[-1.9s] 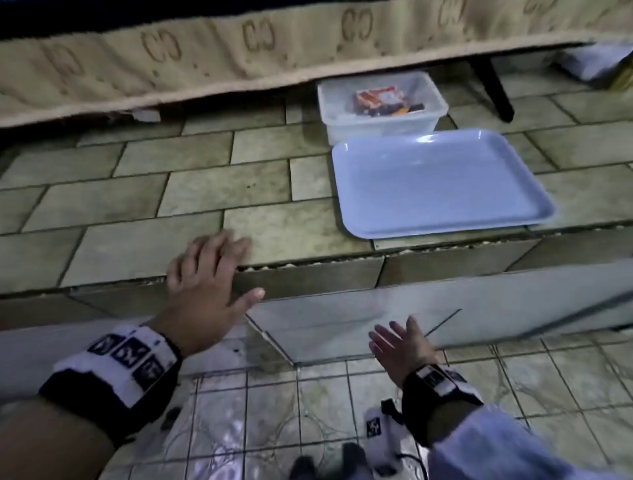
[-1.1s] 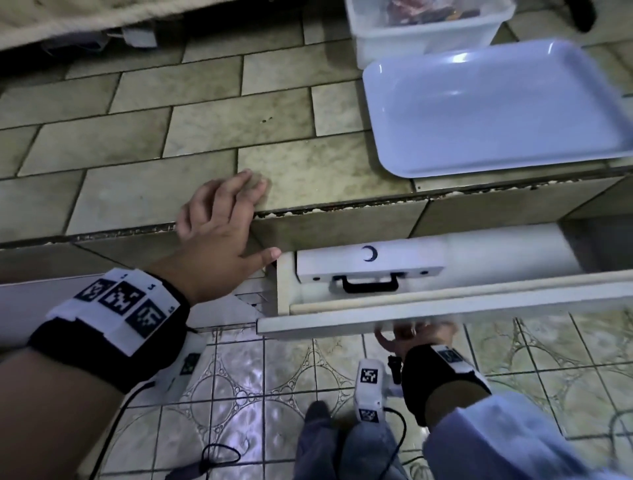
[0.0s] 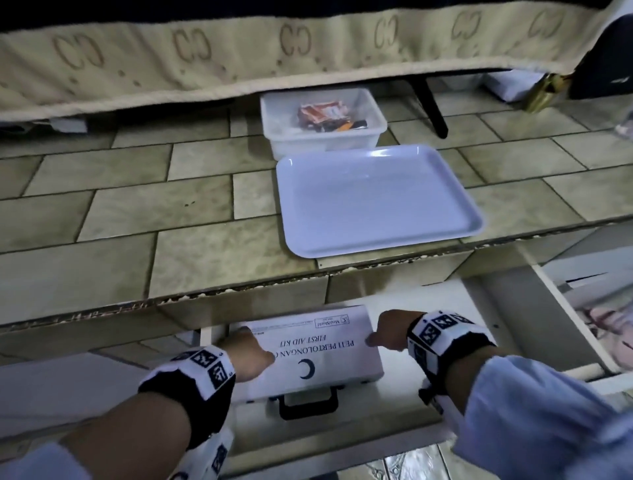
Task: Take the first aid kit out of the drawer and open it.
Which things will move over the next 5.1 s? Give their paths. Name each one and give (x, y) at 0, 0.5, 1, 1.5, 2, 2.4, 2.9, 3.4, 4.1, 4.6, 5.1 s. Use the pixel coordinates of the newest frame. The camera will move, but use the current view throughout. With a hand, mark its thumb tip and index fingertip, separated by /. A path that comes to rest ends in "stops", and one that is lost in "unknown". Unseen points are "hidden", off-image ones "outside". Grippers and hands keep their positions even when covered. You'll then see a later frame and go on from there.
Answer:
white drawer: (415, 381) (415, 381) (415, 381) (415, 381) (415, 381) (415, 381) (391, 360) (410, 326) hidden hidden hidden
white first aid kit: (307, 356) (322, 352) (304, 400) (235, 416) (87, 232) (99, 216) (99, 216) (99, 216) (110, 171) (110, 138) (139, 130)
left hand: (277, 357)/(253, 348) (287, 357)/(266, 358) (229, 382)/(227, 384) (71, 420)/(62, 467) outside (131, 316)/(142, 303) outside/(255, 455) (105, 327)/(111, 346) (19, 195)/(39, 205) outside (52, 54)/(6, 43)
right hand: (365, 338)/(385, 350) (375, 331)/(384, 333) (373, 366)/(419, 391) (354, 382)/(398, 348) (184, 194)/(210, 189) (276, 307)/(271, 304) (414, 427)/(412, 410) (282, 293)/(299, 320) (194, 162)/(199, 182) (212, 46)/(210, 49) (240, 58)/(237, 48)

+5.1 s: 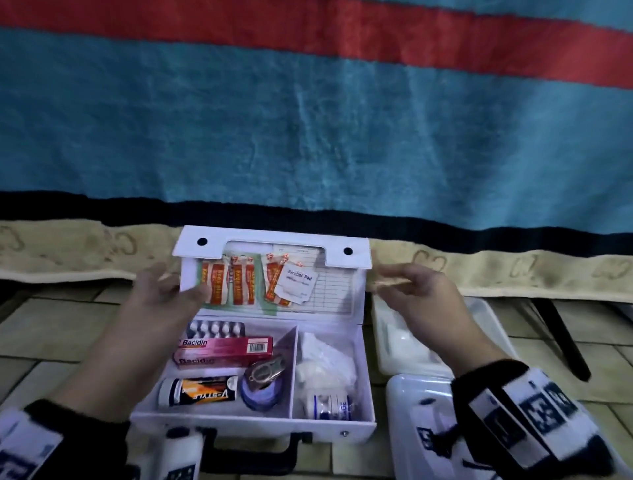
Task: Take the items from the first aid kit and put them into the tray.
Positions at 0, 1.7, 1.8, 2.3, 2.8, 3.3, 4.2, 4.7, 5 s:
white plastic container: (425, 341) hidden (455, 341) (469, 330) (449, 340) (449, 355) stops
clear plastic lid: (430, 332) hidden hidden (544, 357) (474, 387) hidden hidden hidden hidden
blue tape roll: (261, 392) (261, 392) (261, 392) (261, 392) (261, 392) (261, 392) (246, 391) (407, 387) (434, 437)

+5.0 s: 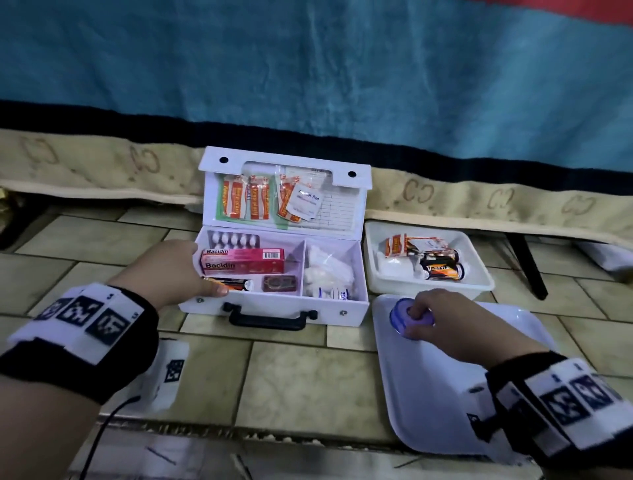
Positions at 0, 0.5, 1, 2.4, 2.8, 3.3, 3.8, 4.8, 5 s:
blue tape roll: (408, 316) (404, 328) stops
small brown clear case: (279, 283) (279, 283) (272, 282) (417, 299) (401, 310) hidden hidden (404, 312) (404, 312)
black and orange tube: (230, 284) (230, 284) (230, 284) (230, 284) (230, 284) (235, 283) (291, 224) (400, 372) (403, 373)
right hand: (404, 330)/(414, 322) (324, 265)/(327, 273) (284, 280)/(289, 281) (408, 307)/(416, 299) (394, 300)/(396, 292) (251, 281)/(247, 279) (298, 229)/(307, 218) (389, 399)/(392, 374) (340, 309)/(346, 305)

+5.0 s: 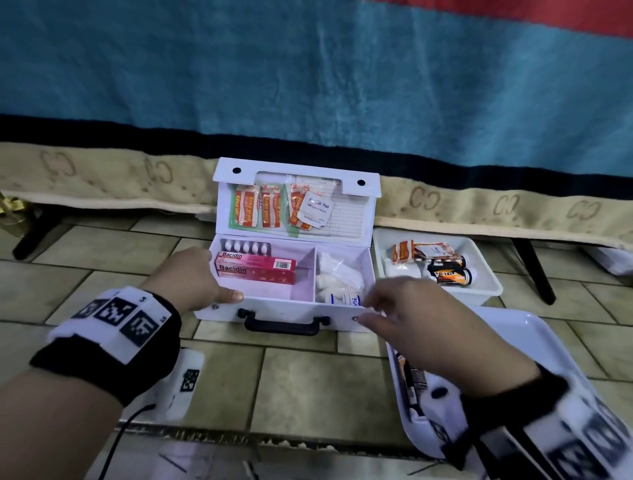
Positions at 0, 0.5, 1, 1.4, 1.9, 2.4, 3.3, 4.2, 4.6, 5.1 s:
pink Bacidin box: (255, 267) (254, 268) (327, 259) (550, 344) (551, 352) (598, 354) stops
pill blister pack: (245, 247) (245, 247) (245, 247) (245, 247) (245, 247) (245, 247) (241, 259) (524, 314) (525, 340) (525, 340)
left hand: (244, 298)/(220, 276) (244, 295)/(218, 273) (242, 296)/(209, 251) (243, 299)/(217, 261) (241, 301)/(219, 267) (242, 298)/(204, 249) (243, 295)/(204, 247) (274, 296)/(277, 302) stops
right hand: (353, 315)/(358, 311) (295, 280)/(292, 274) (360, 277)/(366, 272) (568, 373)/(577, 378) (531, 429)/(555, 403) (291, 279)/(293, 254) (251, 274)/(254, 270) (526, 315)/(526, 312) (496, 310)/(499, 303) (346, 292)/(354, 284)

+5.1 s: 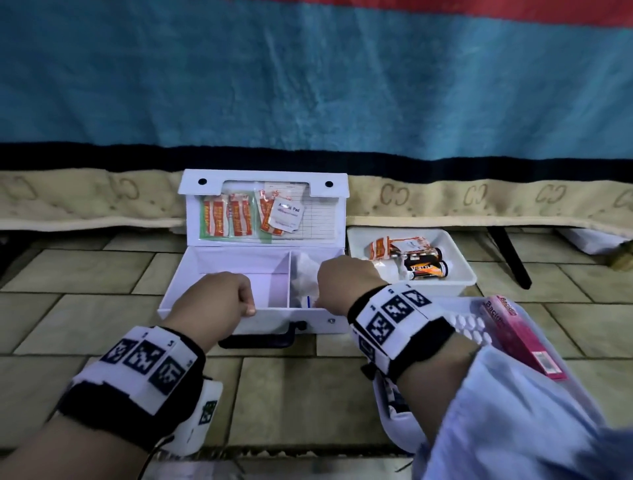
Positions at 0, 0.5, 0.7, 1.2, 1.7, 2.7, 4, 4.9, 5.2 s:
bandage roll with blue label: (311, 301) (311, 301) (312, 298) (432, 280) (437, 315) hidden (431, 320) stops
bag of cotton swabs: (307, 269) (307, 269) (307, 269) (307, 269) (307, 269) (304, 268) (430, 375) stops
small white gauze roll: (307, 288) (307, 288) (307, 288) (307, 288) (307, 288) (307, 288) (307, 288) (405, 245) (452, 325)
right hand: (321, 294)/(329, 285) (335, 297)/(334, 294) (326, 296)/(324, 292) (439, 286)/(434, 268) (445, 316)/(447, 306) (317, 291)/(313, 288) (399, 311)/(439, 322) (393, 247)/(401, 239) (460, 335)/(454, 325)

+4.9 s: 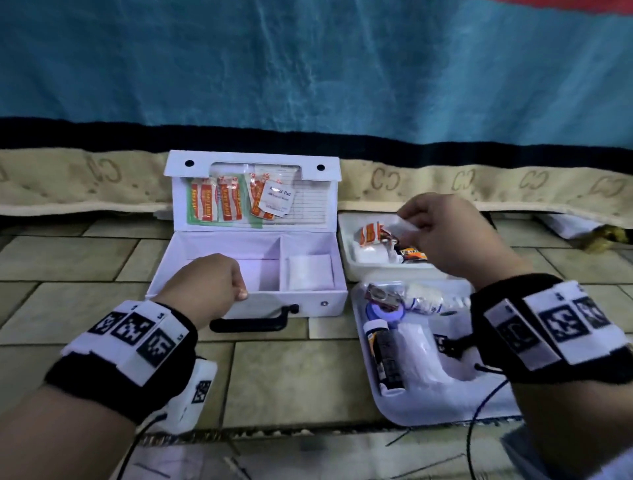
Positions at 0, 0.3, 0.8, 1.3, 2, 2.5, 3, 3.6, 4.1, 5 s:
small white gauze roll: (398, 226) (442, 305) (425, 323) (425, 323) (425, 323) (425, 323) hidden hidden hidden hidden
white square gauze pad: (310, 271) (310, 271) (310, 271) (302, 265) (473, 262) (499, 355) hidden hidden hidden (519, 358)
bunch of plasters and alcohol pads: (271, 196) (271, 196) (271, 196) (271, 196) (271, 196) (271, 196) (271, 196) (272, 198) (272, 181) (479, 302)
left hand: (240, 289)/(241, 295) (242, 290)/(240, 294) (241, 291)/(239, 295) (243, 290)/(241, 295) (243, 290)/(239, 295) (242, 291)/(238, 296) (238, 287)/(240, 294) (238, 286)/(239, 292) (246, 289)/(242, 292) (465, 297)/(478, 284)
right hand: (385, 229)/(393, 221) (449, 314)/(443, 305) (399, 280)/(394, 282) (268, 282)/(304, 292) (476, 296)/(445, 253) (481, 399)/(474, 382) (300, 245)/(302, 215) (280, 170)/(277, 167) (277, 167)/(271, 167) (499, 312)/(509, 290)

